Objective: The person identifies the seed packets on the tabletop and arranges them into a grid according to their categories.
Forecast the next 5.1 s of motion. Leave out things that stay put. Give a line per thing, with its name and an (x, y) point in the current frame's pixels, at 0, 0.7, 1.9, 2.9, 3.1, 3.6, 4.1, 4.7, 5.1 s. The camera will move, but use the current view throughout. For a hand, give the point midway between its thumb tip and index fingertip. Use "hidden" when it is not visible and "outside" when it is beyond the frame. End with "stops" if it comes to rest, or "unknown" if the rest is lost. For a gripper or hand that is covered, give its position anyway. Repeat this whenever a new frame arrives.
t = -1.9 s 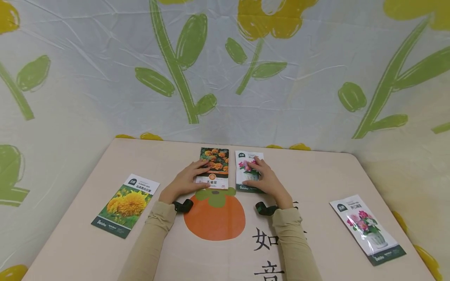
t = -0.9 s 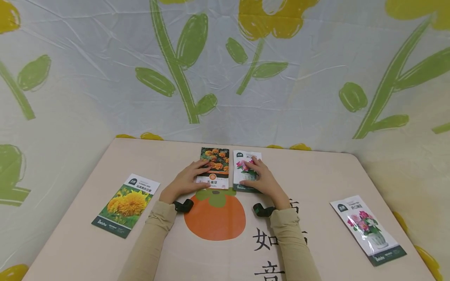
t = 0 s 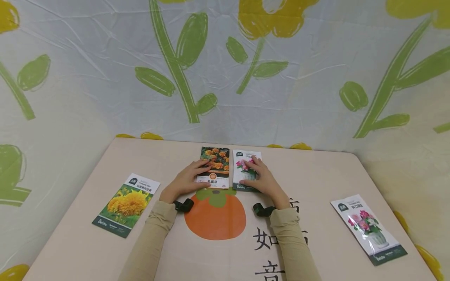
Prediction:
right hand: (250, 172) (250, 172) (256, 168) (315, 168) (334, 178) (357, 208) (360, 214) stops

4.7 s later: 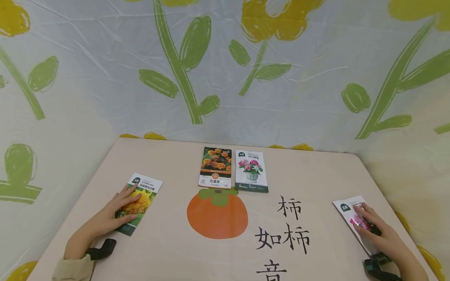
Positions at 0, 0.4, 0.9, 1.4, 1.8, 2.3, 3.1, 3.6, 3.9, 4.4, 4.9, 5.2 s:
yellow sunflower seed packet: (131, 204) (132, 204) (135, 204) (137, 205) (138, 206) (139, 207) (141, 208) (143, 209) stops
left hand: (147, 206) (147, 206) (149, 207) (150, 208) (151, 209) (153, 211) (155, 211) (156, 213) (158, 215) (161, 212) (159, 216) (159, 216)

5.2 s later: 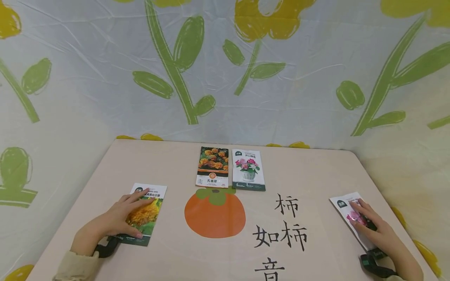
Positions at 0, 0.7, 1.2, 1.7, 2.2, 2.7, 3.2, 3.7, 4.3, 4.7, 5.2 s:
yellow sunflower seed packet: (143, 213) (146, 215) (147, 216) (150, 216) (152, 217) (154, 217) (158, 218) (160, 219) (160, 219) (161, 219) (165, 220)
left hand: (157, 217) (161, 219) (163, 219) (165, 219) (167, 220) (170, 221) (173, 221) (176, 222) (177, 223) (177, 222) (181, 223)

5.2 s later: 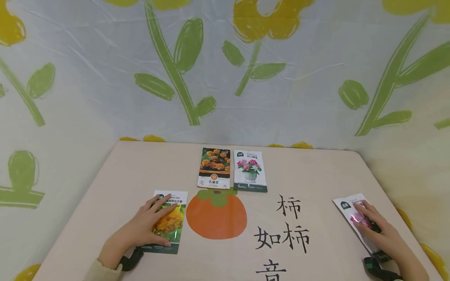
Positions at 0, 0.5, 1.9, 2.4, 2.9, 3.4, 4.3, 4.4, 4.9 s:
yellow sunflower seed packet: (166, 221) (167, 220) (175, 221) (178, 222) (180, 223) (181, 224) (184, 225) stops
left hand: (182, 223) (184, 223) (192, 224) unknown

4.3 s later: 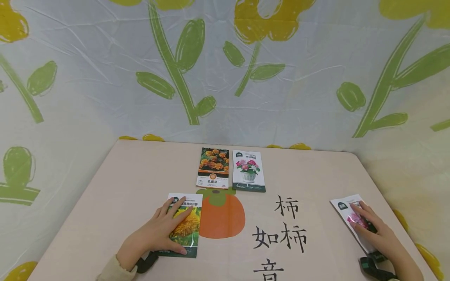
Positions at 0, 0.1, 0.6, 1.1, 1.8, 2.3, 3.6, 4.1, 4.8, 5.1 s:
yellow sunflower seed packet: (182, 224) (183, 224) (186, 225) (189, 226) (193, 226) hidden (201, 225) (204, 224) (208, 225) (209, 225)

